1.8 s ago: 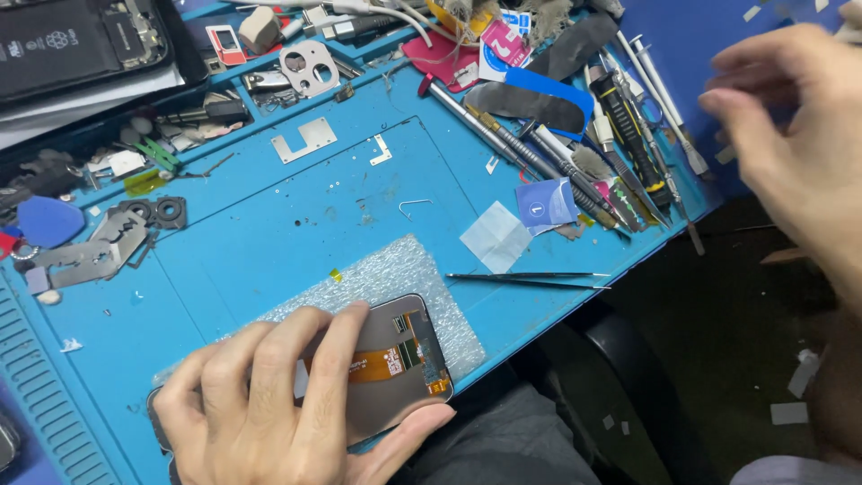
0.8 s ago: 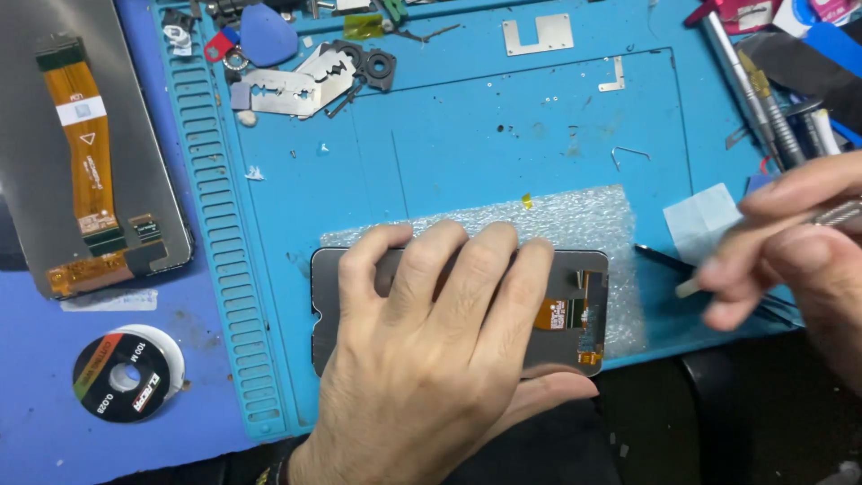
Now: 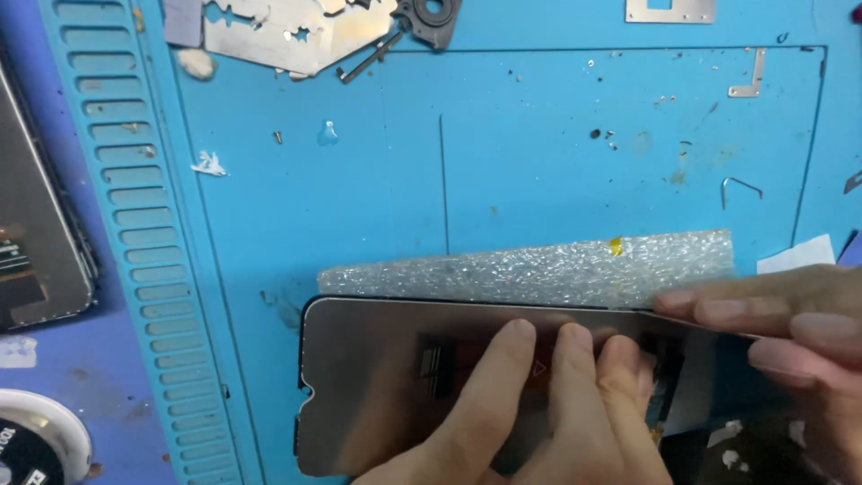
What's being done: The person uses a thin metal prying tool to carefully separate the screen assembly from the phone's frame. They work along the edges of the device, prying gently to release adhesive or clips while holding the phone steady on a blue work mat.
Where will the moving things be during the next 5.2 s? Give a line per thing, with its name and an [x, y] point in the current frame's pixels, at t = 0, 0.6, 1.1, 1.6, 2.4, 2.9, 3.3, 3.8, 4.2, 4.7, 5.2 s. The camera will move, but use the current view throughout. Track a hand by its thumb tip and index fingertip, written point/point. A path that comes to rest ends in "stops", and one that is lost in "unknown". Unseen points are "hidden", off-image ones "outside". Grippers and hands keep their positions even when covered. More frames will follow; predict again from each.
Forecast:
thin metal prying blade: [734, 331] [728, 343] [702, 338] [699, 343] [695, 338] [698, 339] [706, 336] [677, 340] [703, 332] [696, 336] [703, 332]
left hand: [615, 380]/[626, 355] [552, 390]/[613, 347] [586, 376]/[599, 349] [598, 376]/[610, 374] [624, 395]/[612, 409] [629, 384]/[617, 410] [633, 385]/[617, 404] [629, 376]/[605, 411] [621, 398]/[607, 423] [616, 395]/[603, 419] [610, 409]/[609, 414]
right hand: [798, 336]/[785, 325] [772, 339]/[710, 314] [765, 336]/[707, 325] [741, 337]/[692, 335] [717, 331]/[677, 330] [719, 331]/[681, 327] [726, 330]/[690, 325] [726, 353]/[667, 323] [722, 316]/[683, 323] [715, 321]/[676, 327] [739, 313]/[678, 324]

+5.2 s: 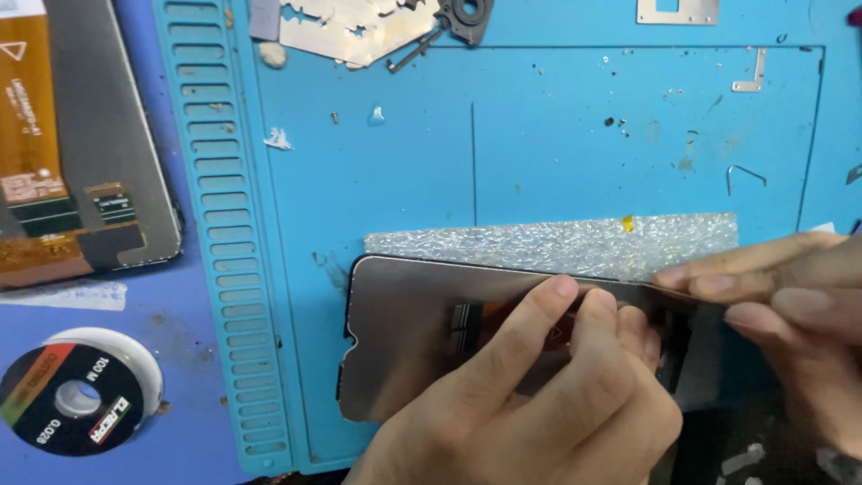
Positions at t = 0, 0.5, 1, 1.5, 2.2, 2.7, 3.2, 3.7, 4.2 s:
phone screen assembly with orange flex cable: [515, 345] [518, 342] [524, 343] [574, 370] [579, 392] [585, 398] stops
thin metal prying blade: [711, 302] [699, 296] [676, 298] [827, 312] [824, 345] [783, 355] [741, 348] [766, 345] [781, 342]
left hand: [622, 351]/[621, 361] [649, 378]/[625, 367] [664, 377]/[650, 327] [729, 479]/[633, 282] [731, 368]/[656, 332] [661, 364]/[656, 352] [680, 344]/[668, 359] [687, 374]/[651, 355] [694, 363]/[655, 350]
right hand: [746, 285]/[688, 298] [736, 292]/[742, 279] [716, 313]/[761, 288] outside/[795, 284] [851, 360]/[813, 329] [845, 406]/[831, 370] [812, 396]/[727, 322] [860, 379]/[755, 324] [846, 373]/[758, 317]

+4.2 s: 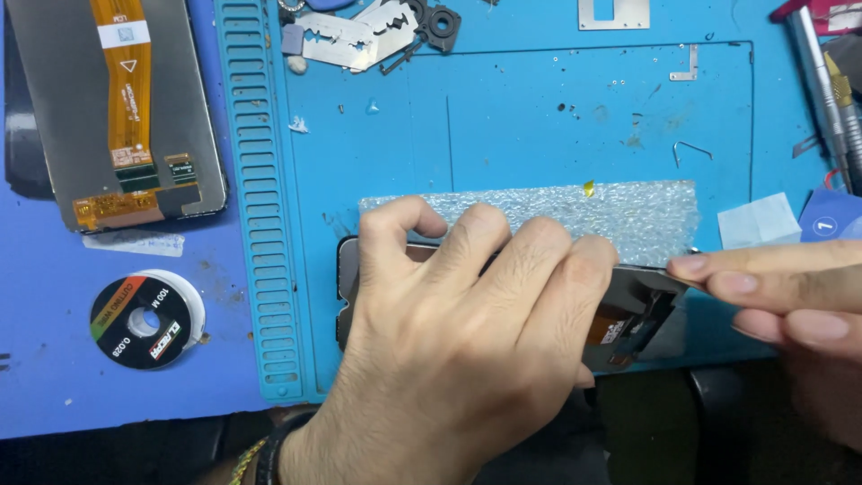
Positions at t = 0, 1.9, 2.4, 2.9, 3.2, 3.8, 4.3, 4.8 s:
phone screen assembly with orange flex cable: [512, 306] [544, 282] [528, 297] [507, 309] [499, 294] stops
black tweezers: hidden outside [831, 303] [778, 263] [725, 222] [577, 231] [572, 238] [562, 237]
left hand: [580, 258]/[572, 269] [623, 358]/[543, 203] [611, 384]/[535, 234] [579, 394]/[531, 228] [553, 365]/[522, 224] [533, 322]/[516, 230] [538, 332]/[511, 233] [540, 340]/[511, 232]

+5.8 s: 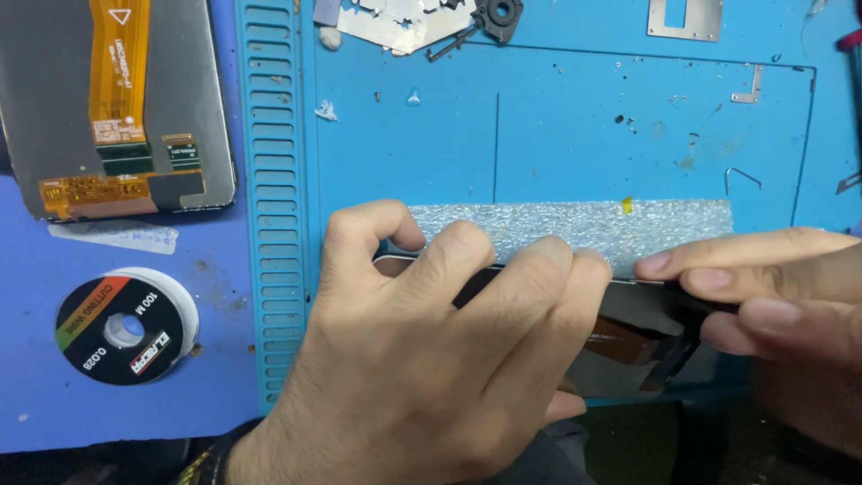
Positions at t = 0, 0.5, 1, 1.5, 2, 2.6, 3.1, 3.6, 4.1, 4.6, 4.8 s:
black tweezers: [717, 303] [727, 309] [755, 302] [773, 310] [758, 306] [765, 308] [754, 311] [753, 310] [757, 305] [774, 315] [770, 310]
left hand: [579, 364]/[574, 259] [558, 340]/[572, 267] [584, 366]/[582, 257] [594, 384]/[588, 257] [612, 366]/[586, 255] [609, 360]/[585, 258] [618, 368]/[588, 256] [626, 375]/[582, 256] [621, 375]/[585, 259] [618, 373]/[587, 257] [636, 379]/[586, 256]
right hand: [751, 307]/[690, 287] [769, 292]/[706, 291] [781, 305]/[719, 276] [793, 327]/[737, 287] [761, 332]/[719, 290] [783, 336]/[747, 289] [760, 337]/[717, 290] [757, 341]/[743, 301] [754, 316]/[718, 279] [747, 338]/[785, 303] [741, 322]/[770, 292]

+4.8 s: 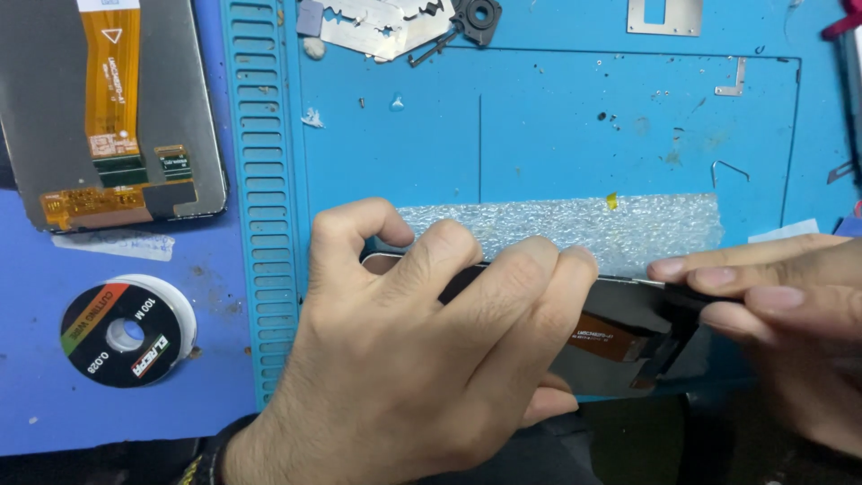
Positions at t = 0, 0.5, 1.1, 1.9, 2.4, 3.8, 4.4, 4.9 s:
phone screen assembly with orange flex cable: [532, 323] [532, 323] [531, 328] [525, 332] [517, 338] [529, 333] [530, 333] [530, 324]
black tweezers: [717, 298] [693, 287] [699, 290] [683, 278] [677, 276] [776, 269] [747, 255] [724, 293]
left hand: [618, 371]/[565, 252] [594, 371]/[567, 255] [586, 355]/[562, 261] [635, 390]/[589, 212] [557, 333]/[595, 225] [562, 324]/[595, 237] [591, 357]/[598, 232] [542, 328]/[599, 233]
right hand: [731, 314]/[757, 283] [724, 293]/[737, 275] [721, 293]/[742, 275] [678, 283]/[702, 283] [662, 289]/[707, 273] [757, 292]/[792, 245] [739, 286]/[777, 252] [742, 343]/[755, 286]

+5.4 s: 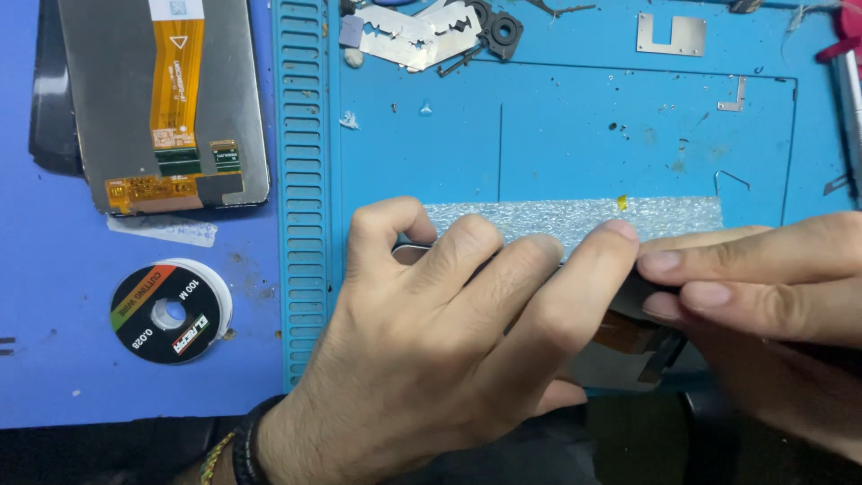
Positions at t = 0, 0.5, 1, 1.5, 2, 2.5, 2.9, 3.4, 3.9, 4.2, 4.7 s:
phone screen assembly with orange flex cable: [547, 315] [540, 319] [545, 320] [546, 321] [529, 318] [543, 331] [528, 328] [523, 329] [513, 326] stops
black tweezers: [668, 291] [694, 279] [691, 285] [664, 283] [747, 271] [701, 295] [662, 279] [688, 278] [608, 280] [659, 279] [647, 288]
left hand: [578, 314]/[616, 226] [584, 315]/[619, 231] [587, 315]/[617, 231] [587, 336]/[618, 233] [527, 410]/[480, 219] [502, 396]/[487, 271] [492, 397]/[490, 269] [485, 396]/[484, 271] [485, 392]/[478, 270] [483, 406]/[485, 199] [483, 400]/[486, 185]
right hand: [678, 311]/[709, 286] [698, 289]/[728, 270] [681, 292]/[710, 276] [684, 298]/[709, 274] [698, 291]/[719, 258] [662, 315]/[691, 295] [666, 292]/[679, 280] [710, 303]/[695, 259] [628, 294]/[641, 270] [667, 294]/[681, 272] [659, 296]/[656, 282]

